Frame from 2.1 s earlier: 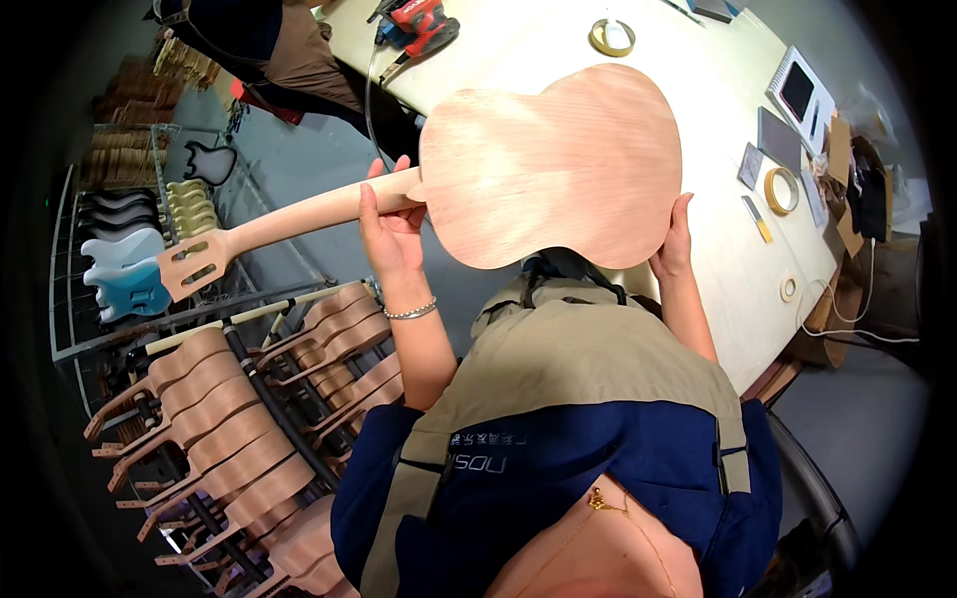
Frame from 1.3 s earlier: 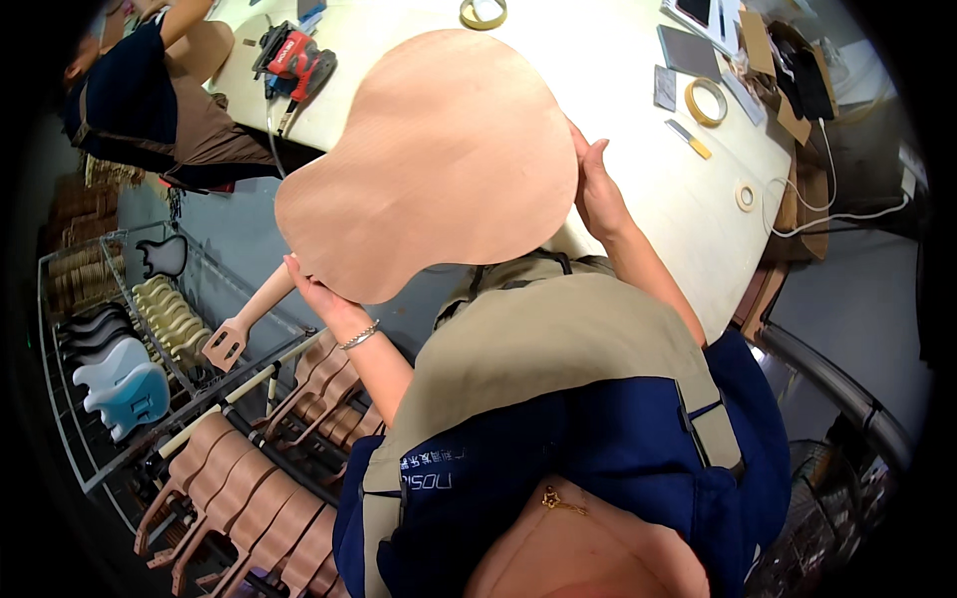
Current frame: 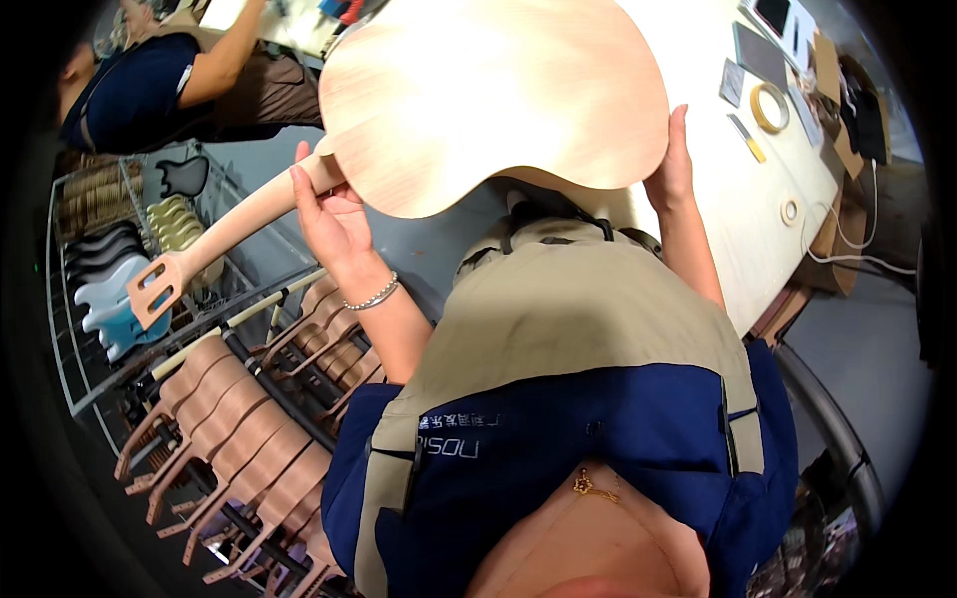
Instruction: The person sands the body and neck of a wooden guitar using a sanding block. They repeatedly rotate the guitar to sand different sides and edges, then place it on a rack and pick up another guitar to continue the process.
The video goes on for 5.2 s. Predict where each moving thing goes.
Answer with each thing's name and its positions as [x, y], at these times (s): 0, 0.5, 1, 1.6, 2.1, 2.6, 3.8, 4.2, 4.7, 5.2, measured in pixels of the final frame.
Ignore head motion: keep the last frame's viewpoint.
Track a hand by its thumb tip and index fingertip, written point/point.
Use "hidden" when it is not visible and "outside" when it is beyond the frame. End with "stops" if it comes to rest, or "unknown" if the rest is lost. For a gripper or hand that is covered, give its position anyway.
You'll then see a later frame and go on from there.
unfinished wooden guitar: [486, 97] [510, 156] [538, 159] [552, 148] [532, 140] [525, 99] [480, 159] [359, 289] [354, 250] [391, 254]
small gray sanding block: [731, 82] [731, 82] [731, 82] [731, 82] [731, 82] [731, 82] [369, 148] [299, 305] [321, 217] [290, 328]
left hand: [289, 175]/[304, 145] [280, 200]/[278, 146] [287, 195]/[294, 107] [216, 173]/[177, 169] [153, 223]/[145, 167] [146, 209]/[170, 151] [324, 563]/[220, 548] [322, 500]/[247, 502] [314, 465]/[248, 469] [335, 479]/[270, 483]
right hand: [683, 107]/[633, 95] [651, 135]/[654, 93] [663, 138]/[657, 113] [669, 139]/[658, 122] [668, 138]/[655, 124] [627, 125]/[627, 106] [413, 224]/[369, 165] [352, 382]/[308, 306] [363, 261]/[342, 203] [351, 328]/[308, 297]

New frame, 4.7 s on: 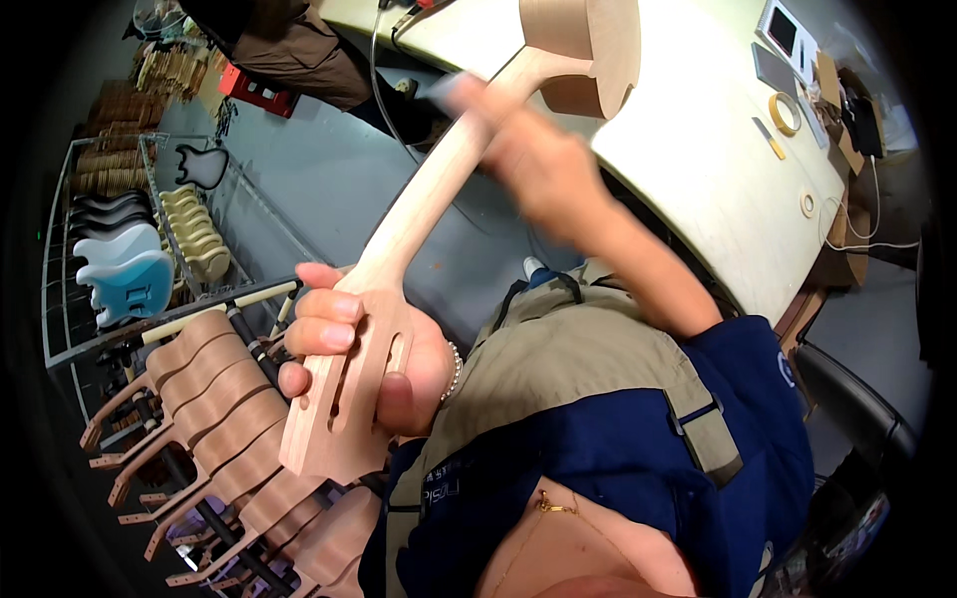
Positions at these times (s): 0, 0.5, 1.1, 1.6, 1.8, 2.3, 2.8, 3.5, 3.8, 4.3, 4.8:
unfinished wooden guitar: [571, 60] [603, 72] [592, 69] [569, 53] [565, 54] [573, 41] [574, 42] outside [608, 58] [587, 108] [585, 112]
small gray sanding block: [453, 97] [387, 206] [379, 215] [445, 112] [358, 253] [485, 69] [361, 194] [744, 129] stops
left hand: [393, 385]/[279, 384] [426, 408]/[313, 411] [391, 401]/[274, 389] [365, 393]/[245, 361] [352, 393]/[245, 368] [393, 390]/[279, 377] [360, 368]/[244, 334] outside [262, 48]/[331, 32] [278, 142]/[280, 70] [290, 112]/[285, 66]
right hand: [504, 135]/[478, 91] [469, 212]/[428, 164] [460, 202]/[429, 150] [463, 181]/[432, 133] [419, 245]/[379, 193] [501, 129]/[471, 87] [444, 213]/[403, 149] [723, 128]/[756, 112] [725, 111]/[696, 105] [692, 112]/[656, 107] [670, 108]/[635, 119]

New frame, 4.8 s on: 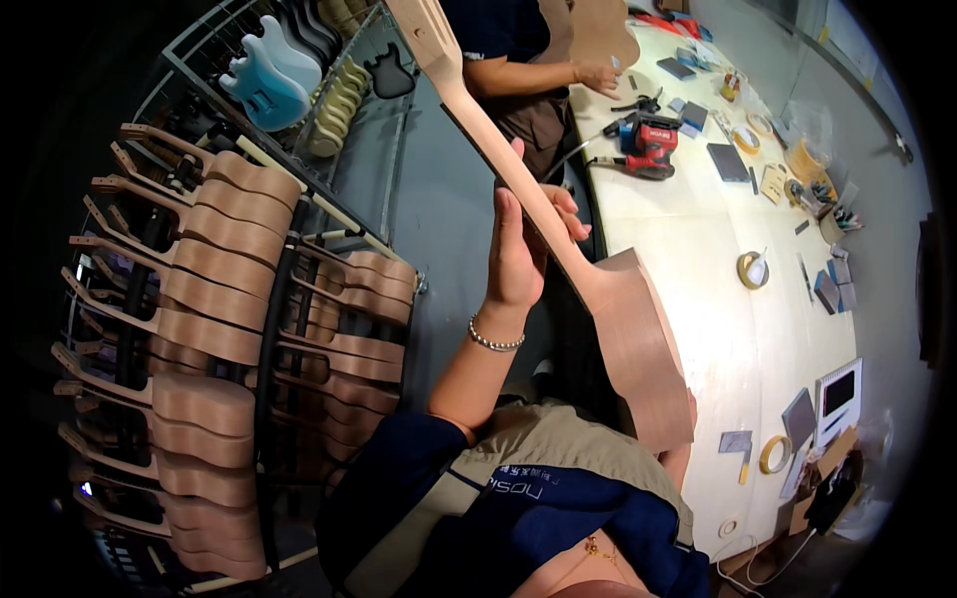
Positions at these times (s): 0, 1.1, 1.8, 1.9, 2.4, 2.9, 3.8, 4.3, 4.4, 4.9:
unfinished wooden guitar: [636, 344] [475, 298] [482, 337] [479, 336] [418, 369] [294, 398] [209, 411] [176, 431] stops
unfinished wooden guitar: [209, 336] [209, 336] [209, 336] [209, 336] [209, 336] [209, 336] [209, 336] [209, 336] [209, 336] [196, 406]
left hand: [490, 191]/[514, 145] [421, 211]/[412, 196] [434, 284]/[428, 269] [442, 299]/[437, 284] [233, 336]/[254, 311] [141, 391]/[134, 381] [92, 308]/[93, 315] [109, 309]/[94, 324] [99, 338]/[81, 352] [114, 391]/[115, 388]
right hand: [698, 385]/[670, 371] [681, 367]/[645, 361] [681, 364]/[648, 357] [680, 365]/[648, 357] [681, 357]/[653, 350] [655, 330]/[640, 328] [573, 342]/[565, 344] [533, 327]/[526, 330] [532, 323]/[527, 327] [500, 312]/[501, 316]

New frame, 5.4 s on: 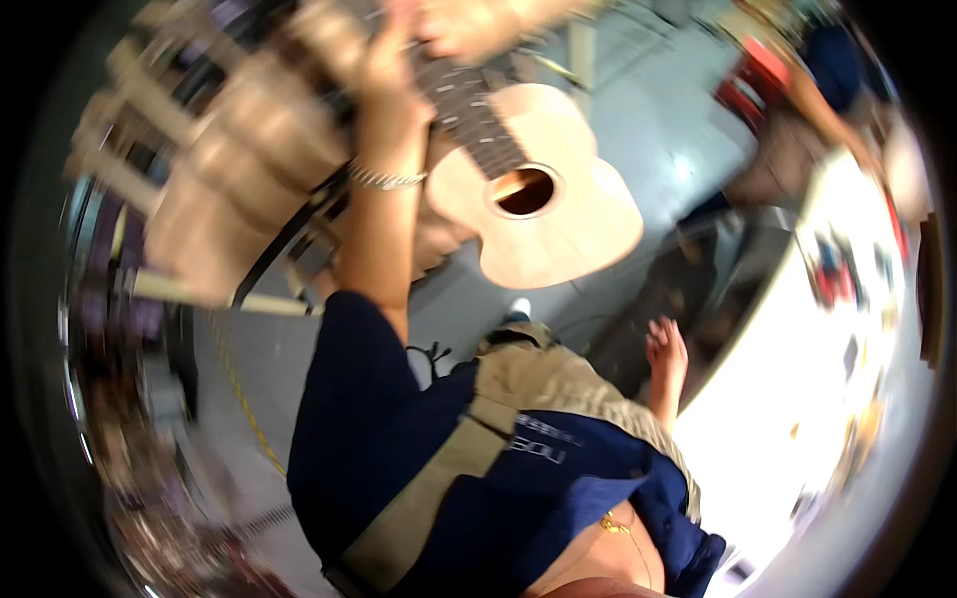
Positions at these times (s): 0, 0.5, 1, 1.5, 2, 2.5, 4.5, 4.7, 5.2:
unfinished wooden guitar: [531, 187] [700, 357] [726, 360] [732, 373] [745, 369] [747, 366] [705, 393] [710, 399] [742, 416]
left hand: outside/[415, 7] [746, 157]/[751, 174] [801, 210]/[805, 225] [801, 214]/[809, 241] [786, 203]/[794, 227] [784, 200]/[795, 226] [833, 376]/[859, 315] [823, 387]/[863, 320] [857, 344]/[857, 330]
right hand: [674, 327]/[664, 318] [728, 465]/[734, 434] [742, 485]/[751, 450] [727, 517]/[746, 481] [750, 528]/[771, 488] [750, 525]/[772, 495] [700, 505]/[708, 473] [698, 515]/[710, 482] [694, 490]/[715, 496]

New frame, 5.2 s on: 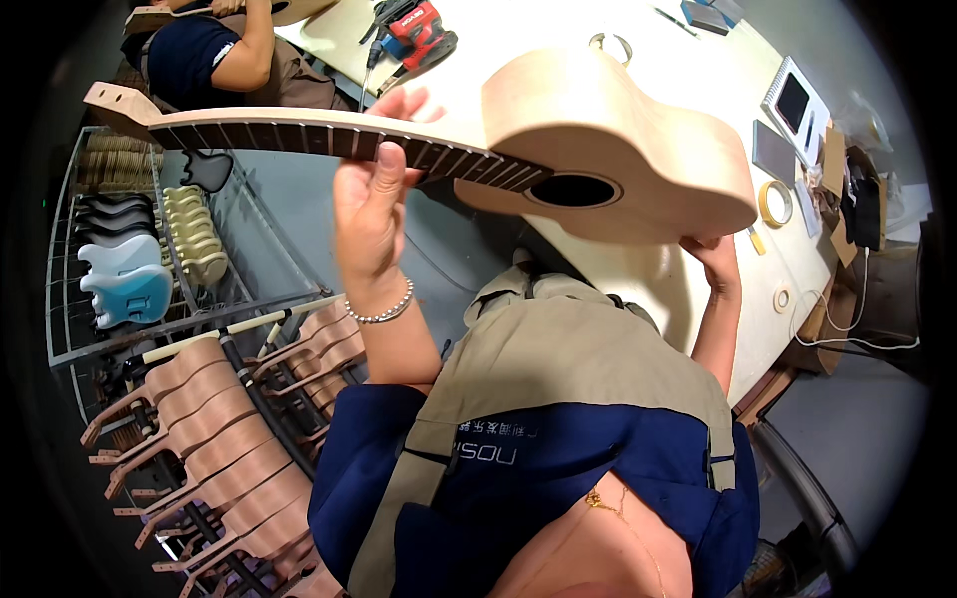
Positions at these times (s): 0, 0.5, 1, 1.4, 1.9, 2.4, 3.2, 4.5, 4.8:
unfinished wooden guitar: [598, 149] [586, 194] [621, 183] [652, 178] [585, 170] [600, 167] [690, 208] [723, 247] [729, 248]
small gray sanding block: [727, 221] [727, 221] [727, 221] [727, 221] [727, 221] [727, 221] [720, 208] [690, 233] [664, 183]
left hand: [389, 139]/[397, 93] [482, 181]/[428, 105] [576, 175]/[530, 70] [666, 133]/[666, 79] [399, 147]/[407, 126] [561, 151]/[477, 97] [467, 67]/[618, 46] [584, 233]/[702, 160] [640, 218]/[716, 169]
right hand: [680, 243]/[694, 200] [661, 236]/[675, 212] [634, 241]/[644, 220] [614, 249]/[632, 217] [663, 242]/[689, 207] [619, 231]/[627, 214] [714, 202]/[739, 207] [656, 219]/[672, 209] [633, 168]/[660, 161]

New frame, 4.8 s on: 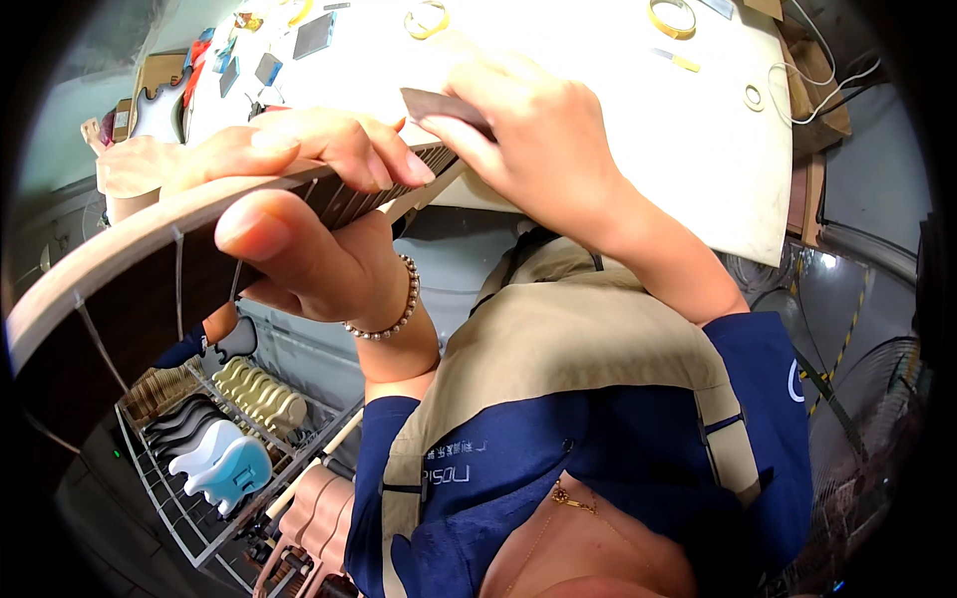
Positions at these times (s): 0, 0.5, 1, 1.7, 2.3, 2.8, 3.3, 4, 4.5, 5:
unfinished wooden guitar: [411, 149] [404, 151] [379, 170] [376, 170] [364, 193] [402, 185] [423, 185] [436, 172] [435, 193] [402, 242]
small gray sanding block: [446, 112] [520, 113] [424, 108] [458, 75] [490, 130] [636, 98] stops
left hand: [185, 308]/[279, 141] [189, 325]/[249, 155] [194, 322]/[255, 150] [187, 332]/[225, 199] [194, 339]/[213, 215] [242, 287]/[229, 279] [300, 283]/[321, 271] [304, 293]/[322, 267] [336, 307]/[343, 274] [408, 269]/[412, 250]
right hand: [437, 118]/[455, 89] [509, 125]/[526, 102] [425, 120]/[434, 89] [441, 88]/[456, 59] [464, 143]/[483, 117] [593, 81]/[597, 72] [555, 75]/[527, 89] [566, 73]/[536, 85] [519, 85]/[502, 90] [465, 252]/[400, 163]

